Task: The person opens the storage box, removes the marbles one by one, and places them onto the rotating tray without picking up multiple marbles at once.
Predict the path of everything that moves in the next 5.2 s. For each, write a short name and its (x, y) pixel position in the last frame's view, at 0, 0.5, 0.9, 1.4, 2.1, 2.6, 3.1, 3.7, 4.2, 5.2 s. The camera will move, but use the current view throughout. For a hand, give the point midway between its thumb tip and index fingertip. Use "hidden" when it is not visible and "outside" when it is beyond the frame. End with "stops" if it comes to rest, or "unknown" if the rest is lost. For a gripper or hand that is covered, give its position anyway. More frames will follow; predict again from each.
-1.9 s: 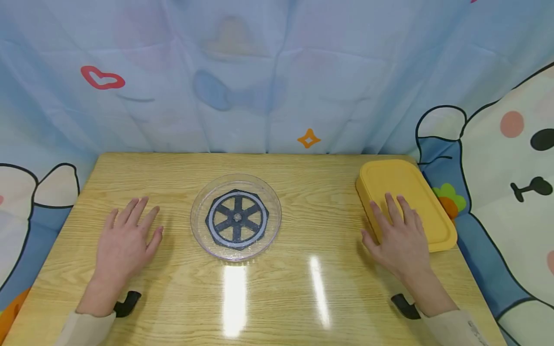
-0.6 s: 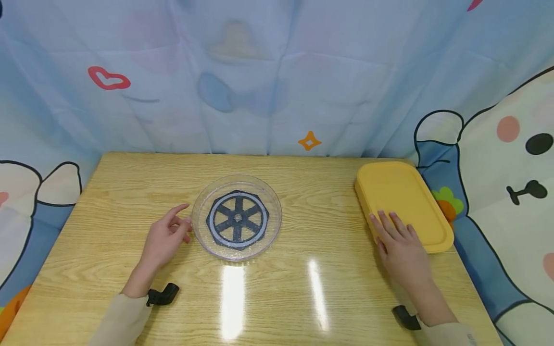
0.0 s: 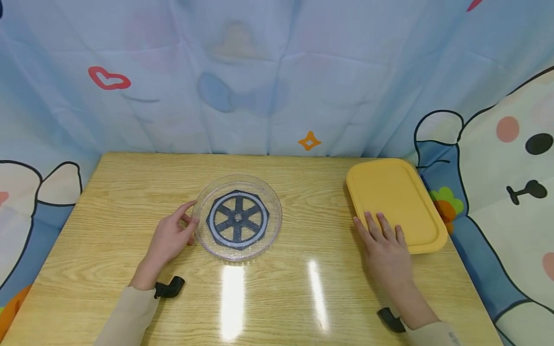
yellow plastic storage box: (391, 210) (371, 211) (358, 211) (345, 216) stops
yellow plastic box lid: (396, 205) (374, 205) (361, 206) (348, 212) (348, 211) (349, 210) (355, 190) (393, 196) (409, 207) (398, 220)
right hand: (374, 231) (355, 234) (342, 234) (329, 234) (329, 233) (335, 229) (365, 211) (435, 198) (467, 207) (444, 225)

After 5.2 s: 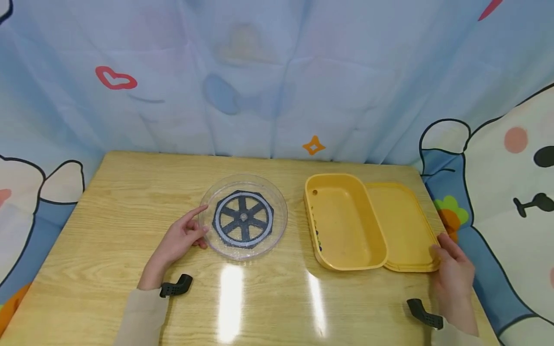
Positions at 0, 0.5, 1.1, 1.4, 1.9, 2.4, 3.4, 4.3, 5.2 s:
amber glass marble: (314, 192) (314, 192) (314, 192) (314, 192) (314, 192) (314, 192) (317, 192) (294, 179) (251, 206)
right hand: (448, 234) (460, 229) (400, 189) (368, 183) (343, 181) (330, 187) (331, 190) (309, 177) (266, 204)

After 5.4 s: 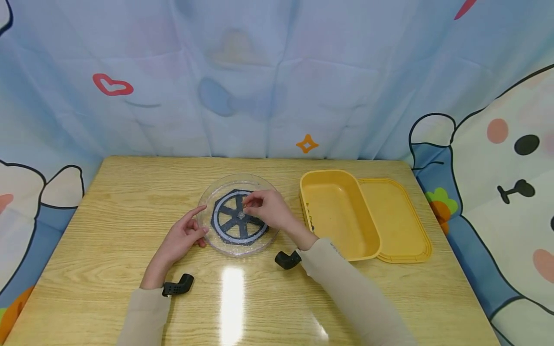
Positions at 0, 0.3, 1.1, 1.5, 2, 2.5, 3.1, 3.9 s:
amber glass marble: (245, 206) (242, 209) (234, 242) stops
right hand: (260, 206) (260, 209) (281, 190) (307, 181) (320, 186) (320, 197) stops

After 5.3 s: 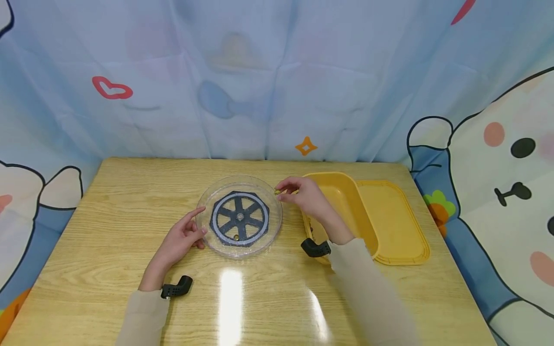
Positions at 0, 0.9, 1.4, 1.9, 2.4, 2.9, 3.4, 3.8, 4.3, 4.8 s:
yellow-green glass marble: (277, 191) (248, 218) (239, 249) stops
dark blue glass marble: hidden hidden hidden hidden hidden hidden (309, 212) (310, 206) (311, 191) (289, 190)
right hand: (292, 194) (264, 216) (282, 201) (314, 189) (323, 204) (321, 212) (321, 211) (323, 204) (324, 191) (304, 191)

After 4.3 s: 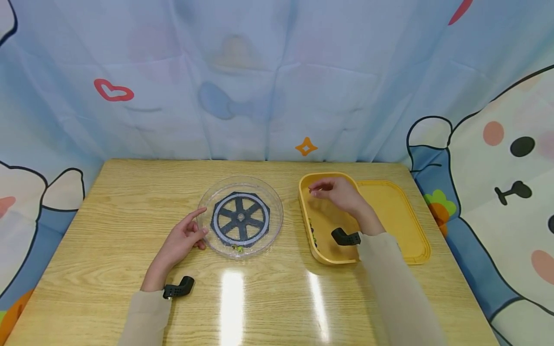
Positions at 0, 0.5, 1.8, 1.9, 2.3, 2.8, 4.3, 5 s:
dark blue glass marble: (311, 191) (289, 190) (251, 241) stops
yellow glass marble: hidden hidden hidden hidden hidden hidden (309, 220) (313, 199)
right hand: (324, 191) (304, 191) (284, 199) (289, 196) (312, 187) (324, 198) (323, 218) (327, 198)

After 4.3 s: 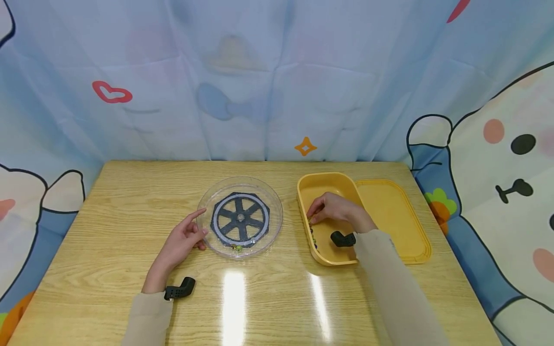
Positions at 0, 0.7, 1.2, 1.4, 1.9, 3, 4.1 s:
yellow glass marble: (309, 220) (313, 199) (300, 194) (290, 196) (256, 220) (244, 250) (244, 250)
right hand: (323, 218) (327, 198) (314, 195) (304, 197) (272, 219) (278, 214) (324, 211)

